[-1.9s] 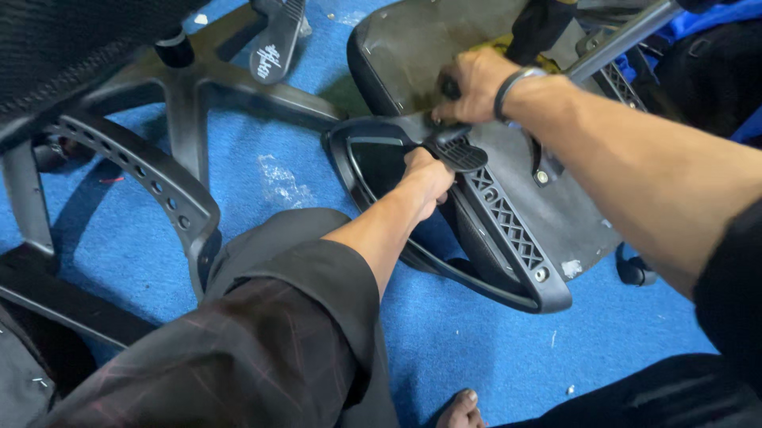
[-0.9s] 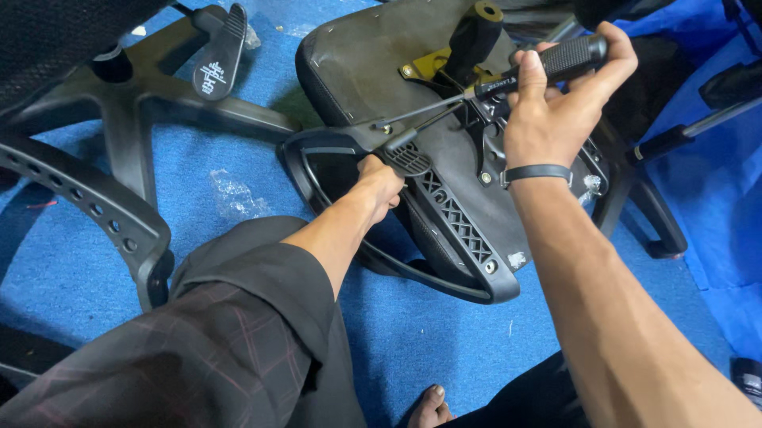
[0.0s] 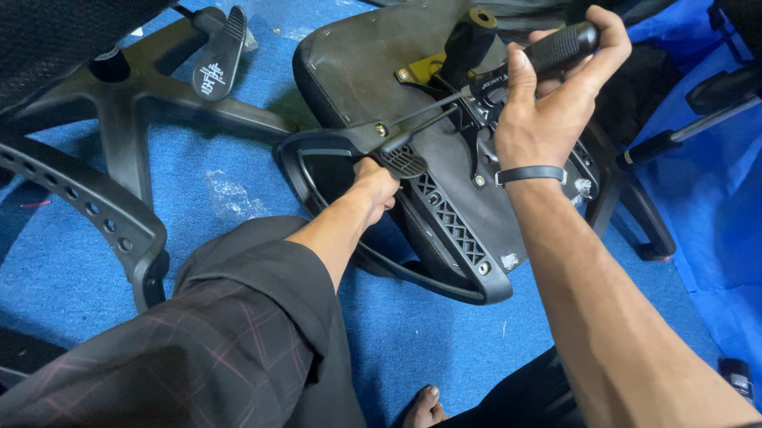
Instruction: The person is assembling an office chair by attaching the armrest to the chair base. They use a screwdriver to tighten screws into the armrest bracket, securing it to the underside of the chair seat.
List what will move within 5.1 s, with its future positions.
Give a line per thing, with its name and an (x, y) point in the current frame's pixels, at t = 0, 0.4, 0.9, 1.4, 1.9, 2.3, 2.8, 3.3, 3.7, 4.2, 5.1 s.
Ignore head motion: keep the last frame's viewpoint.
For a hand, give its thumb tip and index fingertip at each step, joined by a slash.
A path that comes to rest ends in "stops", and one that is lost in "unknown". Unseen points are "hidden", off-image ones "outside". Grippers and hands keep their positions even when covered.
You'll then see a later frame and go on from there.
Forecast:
black-handled screwdriver: (479, 87) (471, 77) (460, 65) (460, 66) (462, 64) (472, 73) (466, 71) (469, 76) (471, 74) (465, 71) (481, 74)
right hand: (516, 57)/(585, 25) (502, 53)/(563, 3) (494, 24)/outside (497, 12)/(539, 8) (505, 24)/outside (511, 24)/(568, 1) (508, 17)/outside (516, 25)/(553, 9) (515, 21)/(557, 5) (506, 11)/(549, 4) (515, 22)/outside

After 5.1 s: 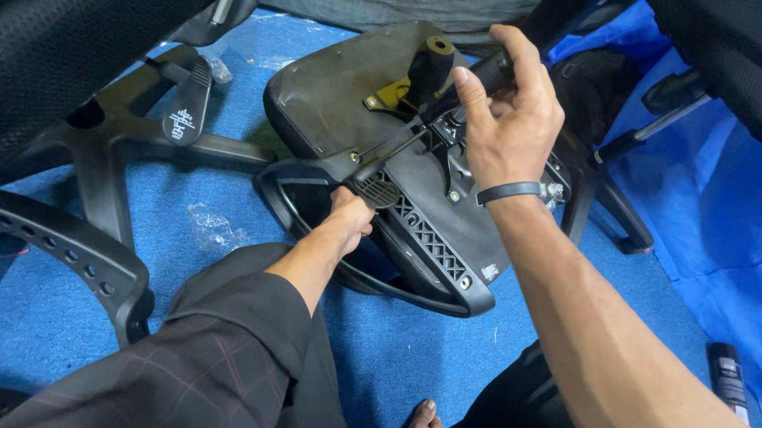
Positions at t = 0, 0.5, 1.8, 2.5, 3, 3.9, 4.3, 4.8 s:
black-handled screwdriver: (431, 113) (414, 111) (405, 112) (409, 109) (410, 106) (403, 104) (407, 105) (410, 123)
right hand: (456, 67)/(494, 35) (435, 70)/(475, 29) (431, 89)/(448, 27) (438, 68)/(453, 28) (432, 68)/(461, 24) (441, 64)/(454, 35) (445, 53)/(462, 27) (439, 87)/(463, 82)

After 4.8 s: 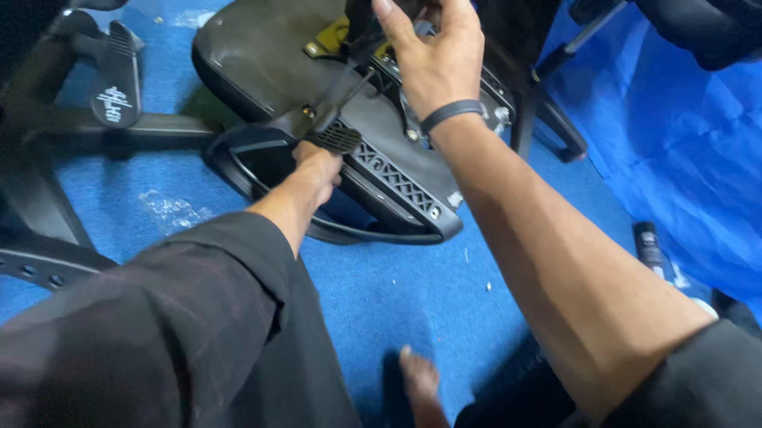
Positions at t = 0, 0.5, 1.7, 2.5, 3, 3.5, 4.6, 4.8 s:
black-handled screwdriver: (361, 53) (366, 64) (425, 21) (414, 27) (427, 21) (458, 47) (378, 73) (383, 73)
black plastic loop armrest: (339, 183) (335, 183) (357, 198) (363, 197) stops
brass-coloured screw: (308, 112) (305, 112) (338, 107) (328, 116) stops
left hand: (343, 138)/(335, 149) (339, 139)/(330, 153) (350, 146)/(340, 154) (356, 140)/(354, 155) (355, 138)/(353, 154) (351, 140)/(347, 153) (347, 143)/(341, 158) (346, 144)/(341, 159)
right hand: (384, 8)/outside (384, 44)/outside (427, 25)/outside (418, 16)/outside (429, 2)/outside outside (324, 117)/(319, 110) (324, 120)/(318, 112)

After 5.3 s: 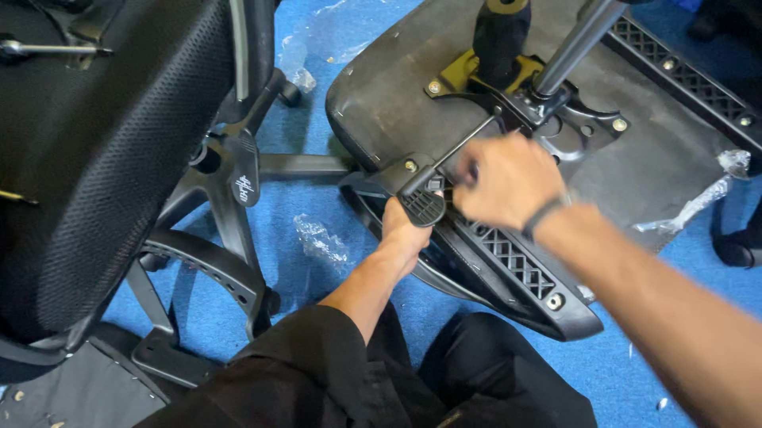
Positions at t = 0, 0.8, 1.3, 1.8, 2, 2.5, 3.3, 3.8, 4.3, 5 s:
black-handled screwdriver: hidden hidden (526, 243) (507, 284) (574, 353) (622, 348) (623, 385) (639, 377) stops
black plastic loop armrest: (464, 250) (458, 244) (450, 240) (459, 231) (459, 231) (459, 231) (459, 231) (459, 231) (464, 235) (465, 237)
handful of metal screws: hidden hidden (398, 242) (443, 280) (466, 287) (492, 266) (486, 279) (446, 305) hidden hidden
brass-coloured screw: hidden hidden hidden hidden hidden hidden (563, 280) (587, 287) (588, 290) (601, 294)
left hand: (440, 195)/(440, 206) (402, 214)/(411, 214) (398, 210)/(395, 217) (450, 260)/(462, 244) (474, 270)/(483, 246) (497, 236)/(527, 219) (494, 258)/(508, 241) (462, 294)/(473, 275) (492, 288)/(483, 283) (503, 290)/(488, 283)
right hand: (463, 194)/(474, 179) (468, 239)/(491, 204) (503, 238)/(510, 222) (472, 283)/(477, 274) (488, 281)/(495, 275) (564, 256)/(563, 244) (566, 296)/(563, 278) (592, 283)/(594, 285) (593, 283)/(594, 285) (604, 291)/(599, 293)

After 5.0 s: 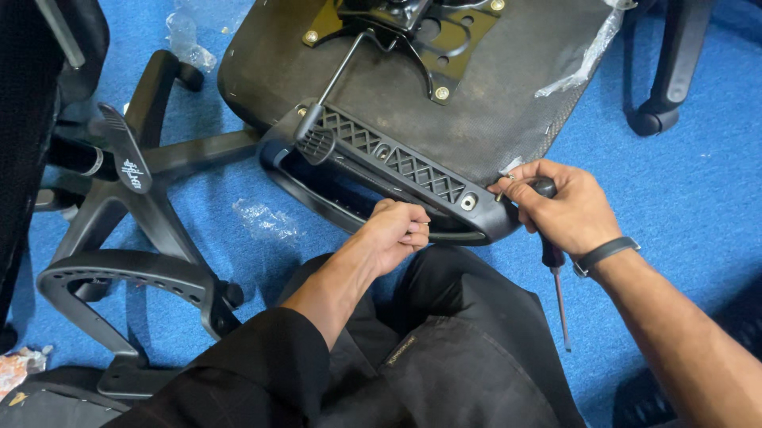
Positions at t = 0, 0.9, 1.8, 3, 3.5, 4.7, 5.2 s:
black-handled screwdriver: (554, 259) (551, 247) (552, 250) (492, 202) (497, 180) (491, 184) (490, 186)
black chair seat with metal mechanism: (407, 43) (388, 35) stops
brass-coloured screw: (501, 190) (490, 184) (480, 189) (464, 195) (463, 188) (461, 197) (460, 195)
left hand: (426, 218)/(408, 215) (427, 214)/(415, 212) (428, 212)/(409, 209) (430, 209)/(414, 206) (429, 208)/(418, 202) stops
right hand: (501, 186)/(501, 190) (496, 189)/(497, 178) (478, 195)/(483, 184) (461, 205)/(469, 192) (466, 194)/(470, 184) (466, 202)/(472, 192) (465, 199)/(465, 185)

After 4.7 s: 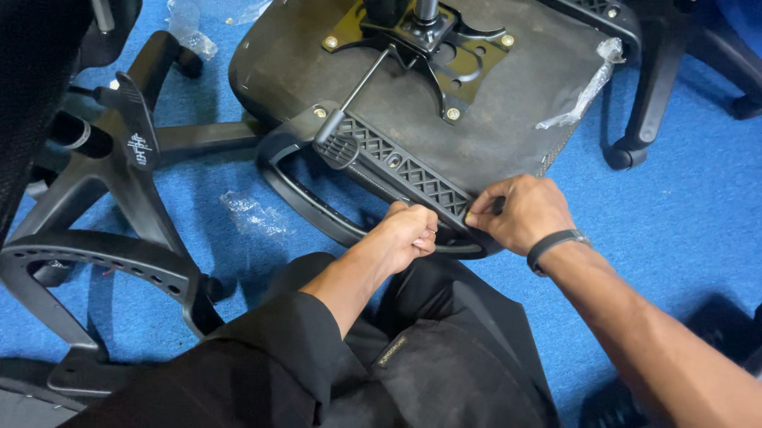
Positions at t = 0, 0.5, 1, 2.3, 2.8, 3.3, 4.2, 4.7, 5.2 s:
black-handled screwdriver: (498, 206) (498, 207) (498, 208) (490, 215) (538, 290) (532, 274) (525, 275) (525, 275) (534, 272)
black chair seat with metal mechanism: (420, 58) (420, 58) (420, 58) (420, 58) (420, 58) (410, 54) (406, 58) stops
left hand: (434, 225)/(419, 218) (432, 226)/(418, 215) (431, 220)/(417, 215) (431, 218)/(419, 214) (429, 218)/(413, 213) (418, 220)/(404, 217) (347, 179)/(378, 206) (344, 129)/(351, 169) (372, 139)/(353, 173)
right hand: (473, 220)/(478, 212) (473, 217)/(473, 205) (470, 211)/(469, 197) (466, 215)/(472, 205) (476, 218)/(506, 218) (479, 212)/(493, 224) (476, 215)/(487, 225) (477, 216)/(483, 222) (490, 212)/(496, 218)

